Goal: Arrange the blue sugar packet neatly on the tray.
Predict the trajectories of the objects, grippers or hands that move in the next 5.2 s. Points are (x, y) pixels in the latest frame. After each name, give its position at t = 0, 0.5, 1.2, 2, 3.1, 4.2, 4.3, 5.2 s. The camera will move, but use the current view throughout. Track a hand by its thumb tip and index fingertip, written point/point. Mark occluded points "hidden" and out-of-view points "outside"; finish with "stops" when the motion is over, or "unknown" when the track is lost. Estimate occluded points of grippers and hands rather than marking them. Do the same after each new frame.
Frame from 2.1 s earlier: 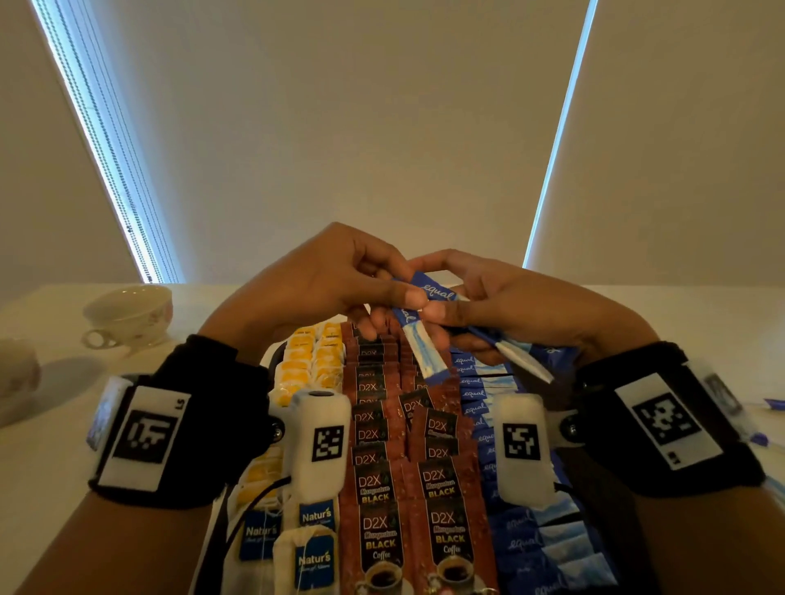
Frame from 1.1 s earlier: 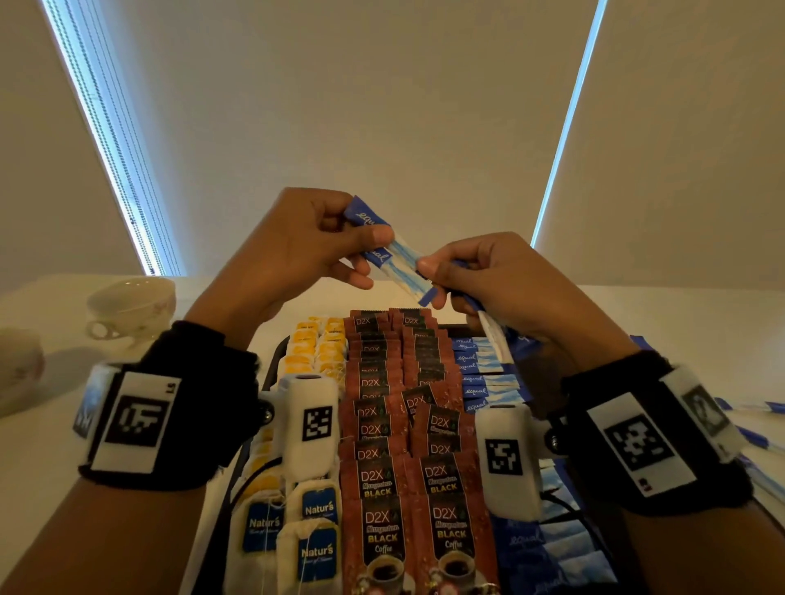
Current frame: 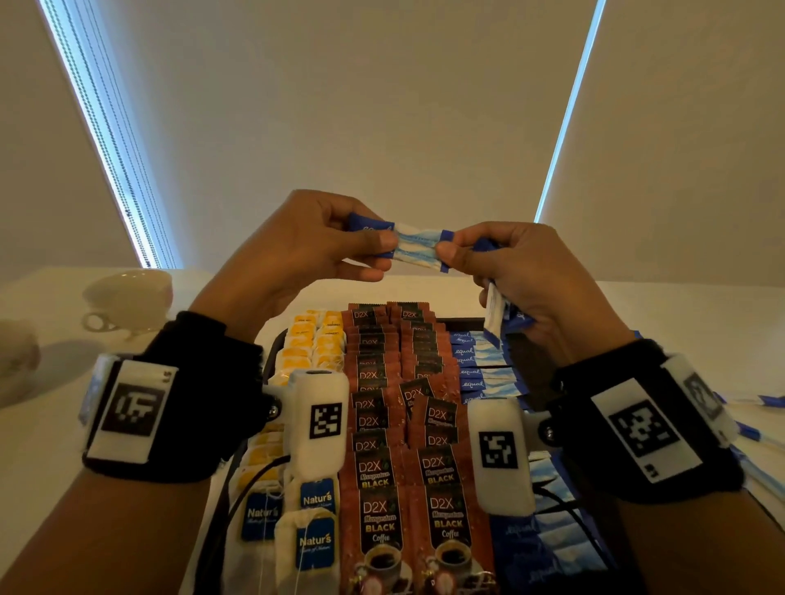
pair of blue sugar packets: (405, 243) (500, 306) (474, 333) stops
small bunch of blue sugar packets: (498, 307) (599, 326) (543, 335) (447, 244) (433, 271) (480, 291) (478, 292) (521, 298)
pair of blue sugar packets: hidden hidden hidden hidden (425, 224) (417, 221) (418, 224) (390, 231)
left hand: (399, 233)/(399, 230) (364, 200)/(364, 181) (363, 211)/(364, 196) (463, 281)/(455, 306) (430, 257)/(409, 271) (399, 202)/(407, 224) (407, 213)/(412, 233) (394, 236)/(401, 244)
right hand: (437, 243)/(447, 245) (528, 310)/(535, 313) (493, 342)/(511, 337) (408, 182)/(406, 207) (480, 163)/(413, 189) (425, 211)/(427, 208) (424, 210)/(426, 211) (452, 182)/(431, 238)

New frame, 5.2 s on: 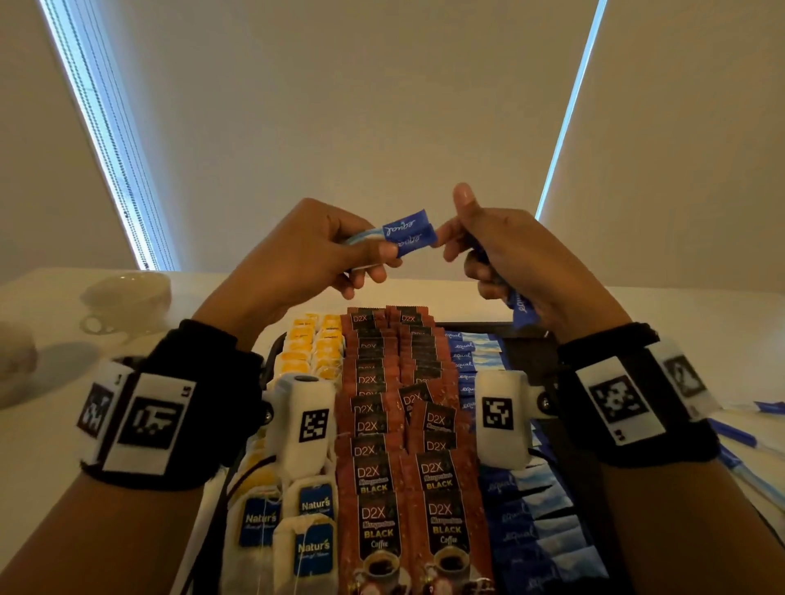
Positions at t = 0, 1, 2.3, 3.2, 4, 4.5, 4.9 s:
small bunch of blue sugar packets: (520, 304) (511, 301) hidden (488, 314) (500, 320) (517, 314) (634, 322)
pair of blue sugar packets: (390, 237) (402, 274) (349, 251) (395, 280) (389, 226) (392, 227) (500, 298)
left hand: (394, 241)/(401, 249) (420, 263)/(414, 273) (367, 237)/(358, 248) (404, 269)/(412, 260) (396, 219)/(399, 211) (398, 208)/(403, 209) (383, 170)/(373, 156)
right hand: (453, 188)/(430, 243) (424, 238)/(426, 240) (367, 378)/(387, 356) (399, 243)/(405, 253) (407, 255)/(410, 269) (420, 253)/(423, 267) (527, 300)/(543, 320)

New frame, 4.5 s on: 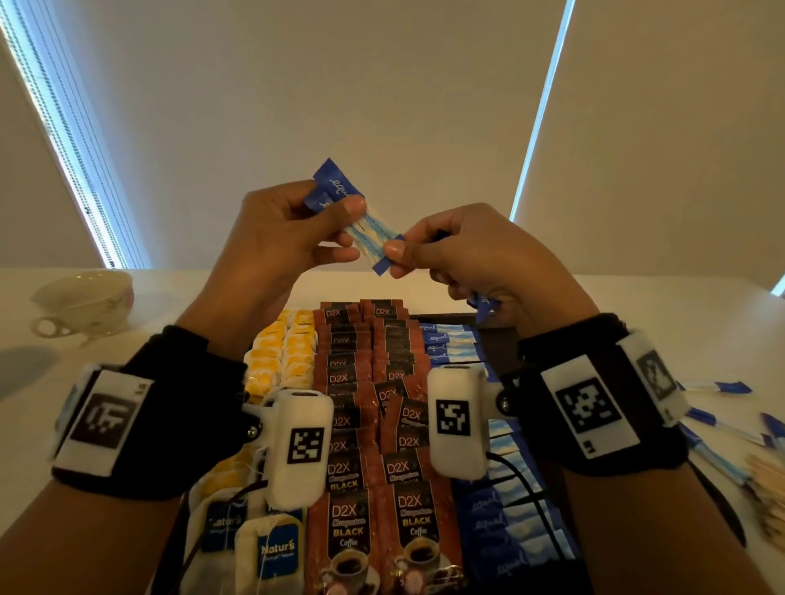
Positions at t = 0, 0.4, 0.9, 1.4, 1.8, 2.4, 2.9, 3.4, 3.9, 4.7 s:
small bunch of blue sugar packets: (483, 304) (599, 309) (555, 343) (555, 340) (441, 317) (434, 274) hidden hidden hidden hidden
pair of blue sugar packets: (356, 218) (469, 289) (463, 358) (454, 362) stops
pair of blue sugar packets: hidden hidden hidden hidden hidden (389, 294) (386, 308) (366, 272) (370, 238) (362, 240)
left hand: (360, 199)/(365, 200) (338, 158)/(333, 145) (322, 150)/(317, 138) (322, 165)/(324, 164) (399, 249)/(402, 246) (361, 255)/(369, 256) (384, 285)/(375, 296) (353, 248)/(351, 249) (346, 199)/(351, 203) (342, 190)/(345, 203)
right hand: (384, 244)/(389, 259) (496, 291)/(512, 310) (487, 356)/(499, 363) (474, 333)/(497, 334) (400, 170)/(341, 270) (458, 182)/(413, 172) (370, 204)/(363, 182) (381, 247)/(382, 237) (380, 224)/(374, 226) (375, 263)/(370, 262)

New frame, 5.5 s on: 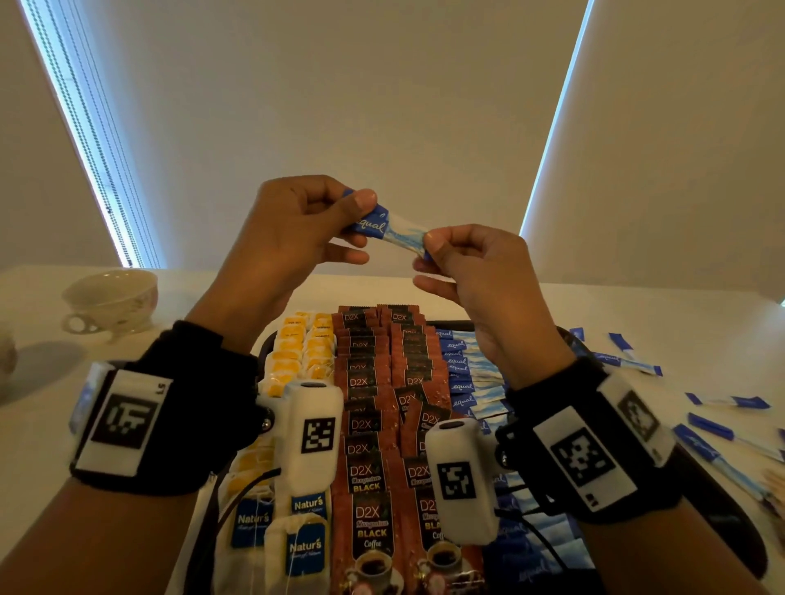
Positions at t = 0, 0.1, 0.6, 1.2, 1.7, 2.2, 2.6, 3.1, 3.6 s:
pair of blue sugar packets: (390, 228) (390, 228) (402, 239) (529, 395) (488, 398) (483, 396) stops
left hand: (369, 190)/(376, 204) (369, 192)/(374, 203) (384, 211)/(383, 222) (422, 208)/(404, 190) (419, 211)/(411, 186) (415, 218)/(410, 196) (419, 221)/(410, 198) (421, 224)/(410, 204) (429, 230)/(418, 208)
right hand: (427, 235)/(423, 233) (426, 239)/(423, 232) (438, 246)/(440, 240) (570, 401)/(562, 394) (522, 394)/(517, 394) (520, 391)/(515, 388) (486, 418)/(475, 398) (481, 414)/(477, 394) (456, 423)/(472, 419)

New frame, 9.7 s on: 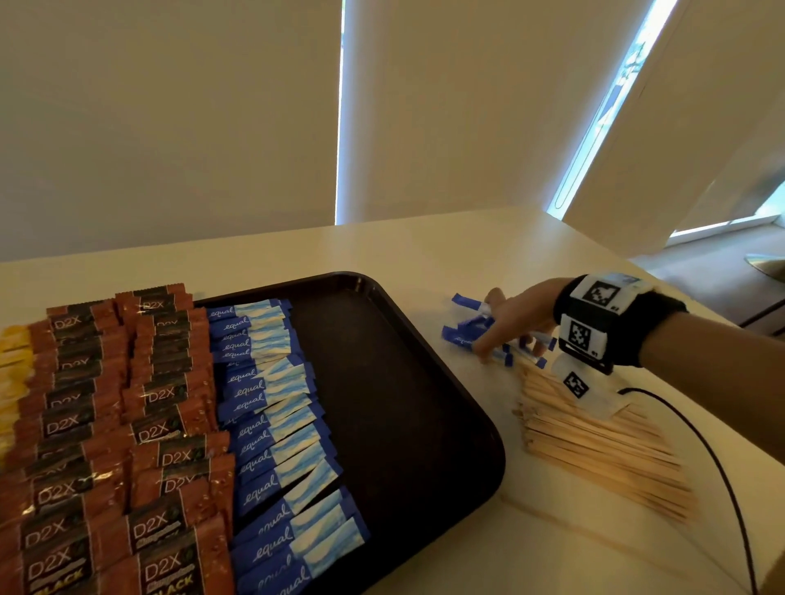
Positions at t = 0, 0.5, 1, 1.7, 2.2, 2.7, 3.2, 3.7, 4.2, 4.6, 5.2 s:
large bunch of blue sugar packets: hidden hidden hidden hidden outside outside outside outside (102, 227) (130, 217) (74, 207)

